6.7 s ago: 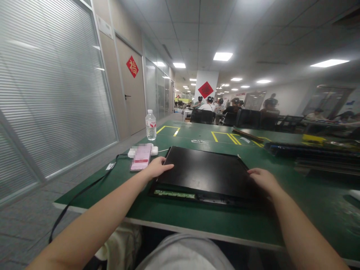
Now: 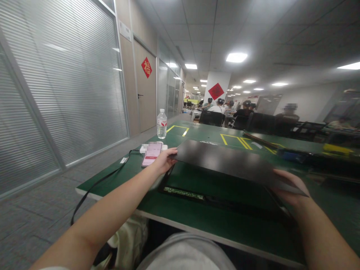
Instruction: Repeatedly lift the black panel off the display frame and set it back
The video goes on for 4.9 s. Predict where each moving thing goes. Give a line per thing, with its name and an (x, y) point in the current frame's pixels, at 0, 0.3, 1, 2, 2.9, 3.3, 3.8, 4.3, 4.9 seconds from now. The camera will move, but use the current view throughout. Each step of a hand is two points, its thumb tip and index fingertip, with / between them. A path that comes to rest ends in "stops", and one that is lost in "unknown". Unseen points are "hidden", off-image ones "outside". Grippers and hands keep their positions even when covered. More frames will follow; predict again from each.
thin black panel: (228, 160) (216, 160) (210, 160) (215, 169) stops
left hand: (178, 153)/(179, 148) (174, 150)/(177, 144) (173, 153)/(172, 145) (182, 160)/(175, 154) (182, 161)/(179, 159) stops

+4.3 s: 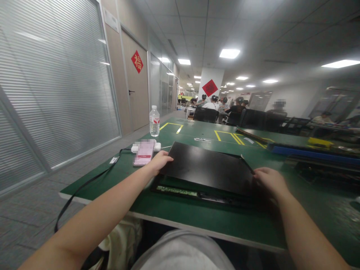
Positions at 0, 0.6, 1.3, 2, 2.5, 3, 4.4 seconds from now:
left hand: (175, 160)/(171, 155) (173, 160)/(172, 156) (173, 162)/(171, 159) (173, 167)/(169, 165) (172, 168)/(169, 167) (172, 168)/(168, 167) (173, 169)/(173, 161)

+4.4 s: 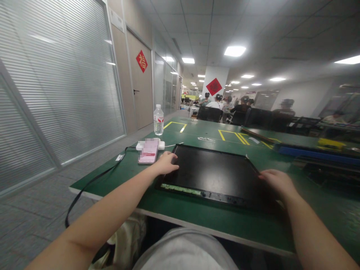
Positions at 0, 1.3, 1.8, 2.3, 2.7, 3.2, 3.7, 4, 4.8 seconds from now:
left hand: (177, 167)/(177, 159) (175, 185)/(187, 168) (175, 185)/(187, 169) (174, 164)/(177, 158) (171, 161)/(176, 156) (173, 159)/(178, 151) (179, 154)/(176, 147) (181, 157)/(177, 149) (181, 159)/(180, 150)
right hand: (262, 174)/(261, 175) (252, 177)/(245, 175) (252, 177)/(245, 176) (263, 175)/(259, 174) (262, 180)/(256, 177) (261, 182)/(254, 178) stops

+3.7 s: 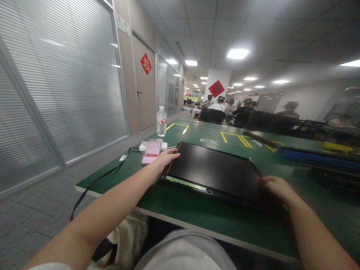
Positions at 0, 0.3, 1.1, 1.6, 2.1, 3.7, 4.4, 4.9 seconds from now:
thin black panel: (214, 169) (215, 169) (215, 168) (215, 166) (217, 162) (279, 171) (277, 170) (275, 169)
left hand: (181, 155)/(179, 149) (183, 159)/(179, 151) (184, 161)/(182, 151) (185, 157)/(185, 147) (183, 153)/(182, 138) (183, 174)/(186, 165) stops
right hand: (264, 186)/(258, 182) (264, 186)/(258, 181) (264, 187)/(258, 181) (265, 185)/(260, 180) (263, 172)/(263, 172) (312, 176)/(322, 177) (299, 180)/(308, 178) unknown

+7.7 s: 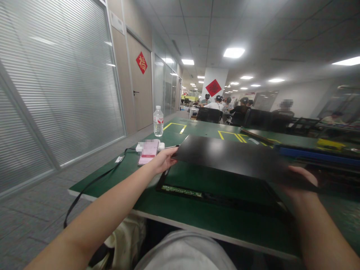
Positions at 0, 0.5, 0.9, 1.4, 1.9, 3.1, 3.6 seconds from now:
thin black panel: (232, 157) (230, 156) (222, 156) (208, 156) (209, 159) (210, 162) (210, 163)
left hand: (179, 150)/(182, 148) (179, 153)/(182, 145) (175, 151)/(178, 145) (168, 148)/(170, 140) (169, 153)/(169, 145) (173, 156)/(172, 149) (173, 156)/(172, 150)

